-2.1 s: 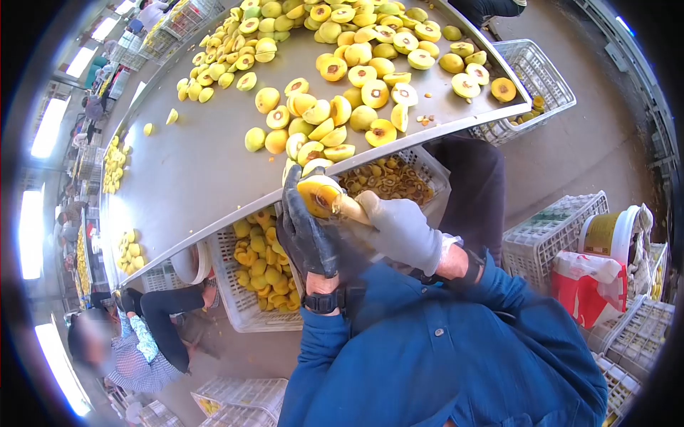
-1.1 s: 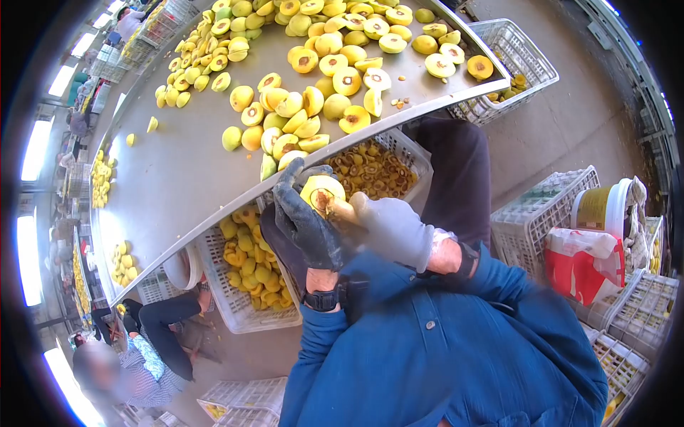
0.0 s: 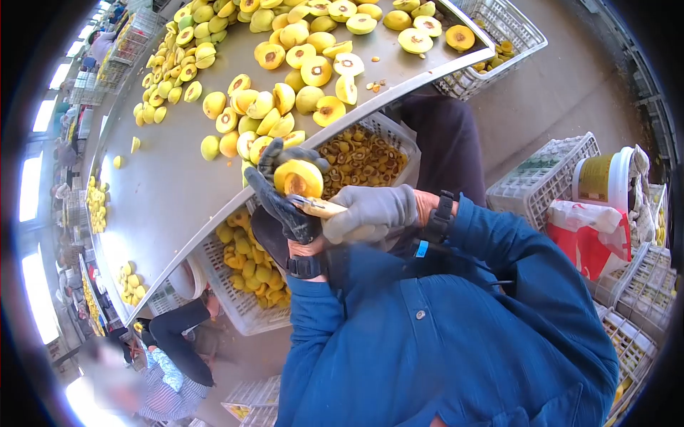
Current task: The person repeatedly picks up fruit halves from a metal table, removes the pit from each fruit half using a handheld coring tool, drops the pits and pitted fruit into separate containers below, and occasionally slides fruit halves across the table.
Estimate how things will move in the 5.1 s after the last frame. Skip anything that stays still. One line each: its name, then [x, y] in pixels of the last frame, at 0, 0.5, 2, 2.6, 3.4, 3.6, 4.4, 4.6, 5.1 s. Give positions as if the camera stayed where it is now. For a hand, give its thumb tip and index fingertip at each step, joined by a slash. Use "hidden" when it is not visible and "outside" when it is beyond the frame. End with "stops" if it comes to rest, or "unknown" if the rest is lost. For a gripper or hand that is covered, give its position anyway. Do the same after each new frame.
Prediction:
wooden-handled coring tool: [321, 208] [321, 181] [365, 184] [330, 182] [311, 204] [314, 207] [339, 185] [335, 184] [369, 194]
yellow peach half: [298, 180] [278, 186] hidden hidden hidden hidden hidden hidden hidden
orange-yellow peach half: [229, 144] [229, 144] [231, 142] [214, 184] [283, 186] [284, 186] [286, 171] [287, 181] hidden
left hand: [288, 186]/[288, 173] [229, 196]/[247, 162] [239, 147]/[220, 134] [206, 189]/[211, 172] [291, 225]/[282, 206] [286, 201]/[284, 180] [268, 168]/[277, 141] [249, 180]/[277, 155] [219, 226]/[204, 222]
right hand: [336, 241]/[344, 244] [341, 193]/[347, 181] [370, 193]/[373, 179] [336, 200]/[339, 184] [324, 221]/[333, 206] [324, 229]/[332, 212] [353, 205]/[357, 228] [344, 204]/[351, 190] [377, 204]/[383, 193]

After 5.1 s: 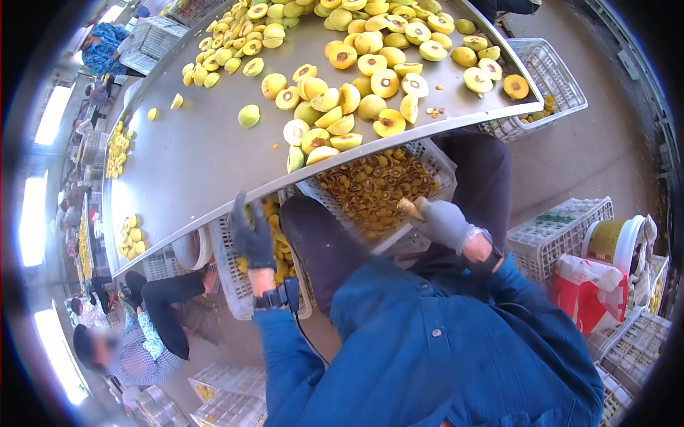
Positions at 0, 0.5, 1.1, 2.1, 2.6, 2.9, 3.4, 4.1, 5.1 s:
wooden-handled coring tool: [408, 209] [398, 203] [379, 181] [393, 214] [392, 222] [399, 216] [385, 205] [413, 195] [417, 179]
greenish peach half: [295, 159] [278, 156] [343, 177] [368, 187] [391, 195] [393, 188] [378, 175] hidden hidden
yellow peach half: [323, 155] [323, 155] [323, 155] [323, 155] [323, 155] [323, 155] [323, 155] [323, 155] [375, 174]
left hand: [257, 202]/[241, 194] [292, 162]/[270, 139] [337, 194]/[318, 158] [333, 175]/[363, 157] [377, 170]/[394, 173] [368, 150]/[401, 167] [333, 145]/[382, 152] [293, 178]/[277, 161] [359, 193]/[358, 171]
right hand: [414, 220]/[422, 212] [401, 214]/[411, 208] [364, 200]/[364, 195] [393, 244]/[392, 249] [395, 243]/[400, 241] [402, 237]/[407, 237] [389, 225]/[389, 218] [423, 202]/[416, 202] [398, 188]/[389, 188]

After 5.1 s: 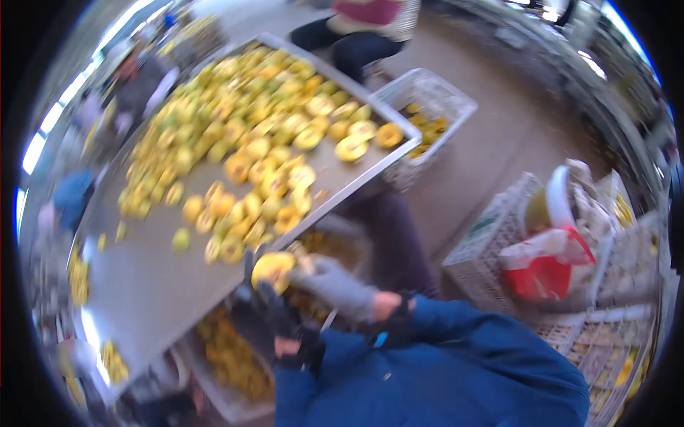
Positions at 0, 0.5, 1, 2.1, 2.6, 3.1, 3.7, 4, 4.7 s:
wooden-handled coring tool: [305, 263] [294, 288] [289, 293] [302, 290] [308, 270] [265, 298] [316, 292] [327, 279] [264, 270]
yellow peach half: [273, 270] [271, 283] [264, 284] [278, 270] [256, 276] [252, 307] hidden hidden hidden
pale yellow peach half: [213, 250] [213, 250] [213, 250] [213, 250] [213, 250] [213, 250] [213, 250] [214, 245] [254, 284]
left hand: [263, 288]/[262, 271] [237, 278]/[252, 252] [230, 290]/[241, 260] [270, 285]/[268, 253] [217, 289]/[239, 256] [229, 328]/[233, 304] [185, 290]/[167, 281] [221, 253]/[208, 233] [254, 289]/[244, 279]
right hand: [289, 275]/[287, 277] [306, 300]/[312, 289] [300, 307]/[304, 293] [317, 315]/[324, 323] [312, 286]/[315, 275] [264, 312]/[260, 297] [316, 304]/[322, 295] [325, 289]/[334, 281] [259, 287]/[259, 275]

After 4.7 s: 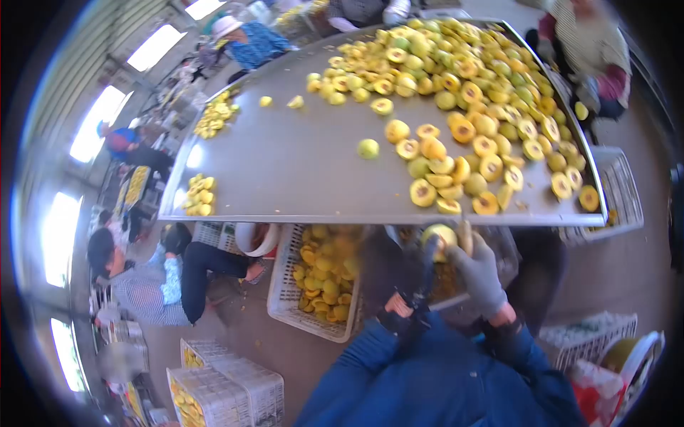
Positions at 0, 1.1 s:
wooden-handled coring tool: [466, 237] [466, 273]
pale yellow peach half: [438, 239] [468, 250]
left hand: [438, 244]/[433, 229] [454, 240]/[467, 224]
right hand: [452, 247]/[454, 237] [460, 290]/[469, 280]

